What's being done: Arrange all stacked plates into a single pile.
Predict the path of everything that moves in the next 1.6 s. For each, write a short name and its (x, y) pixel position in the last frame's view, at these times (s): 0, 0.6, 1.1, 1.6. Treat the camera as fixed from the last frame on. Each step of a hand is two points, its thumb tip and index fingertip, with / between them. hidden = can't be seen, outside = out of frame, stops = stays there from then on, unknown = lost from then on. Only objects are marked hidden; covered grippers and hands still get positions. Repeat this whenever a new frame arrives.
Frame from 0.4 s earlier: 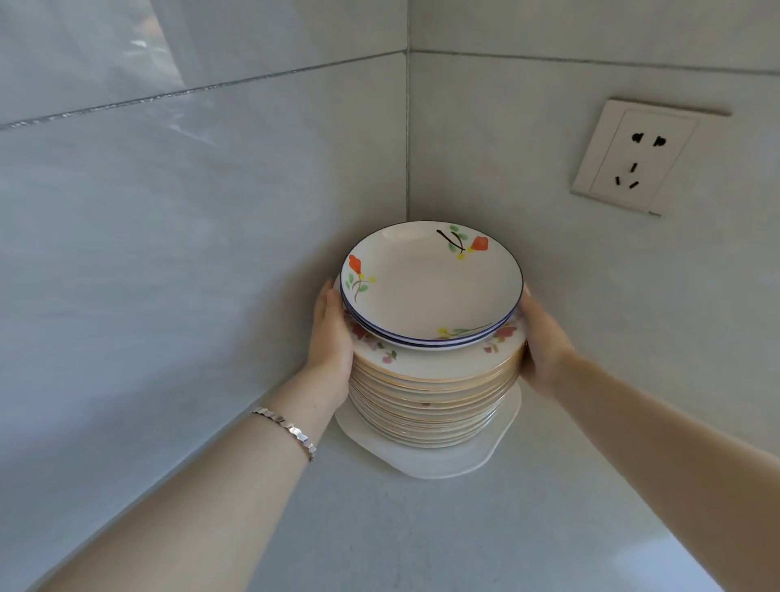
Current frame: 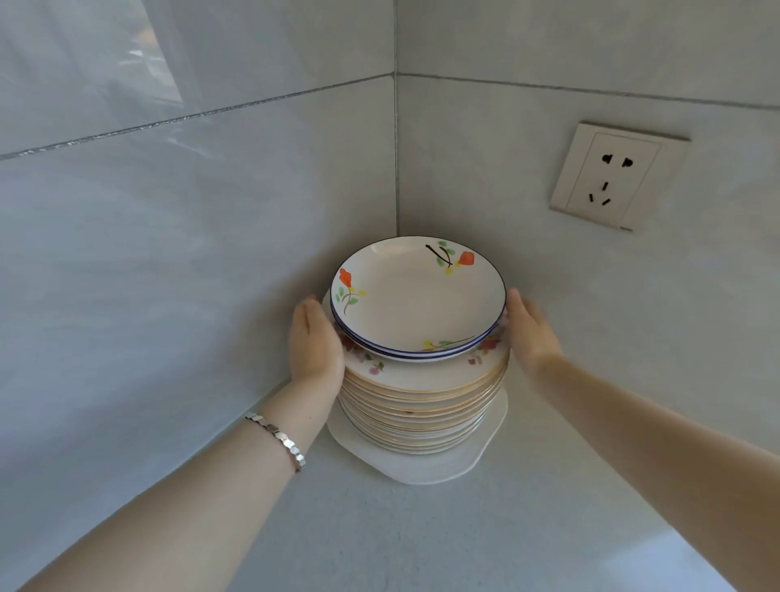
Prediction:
left hand: (313, 301)/(335, 297) (330, 287)/(344, 281) (336, 282)/(348, 281) (360, 288)/(325, 276)
right hand: (506, 282)/(494, 297) (493, 306)/(474, 298) (481, 294)/(476, 280) (479, 288)/(486, 281)

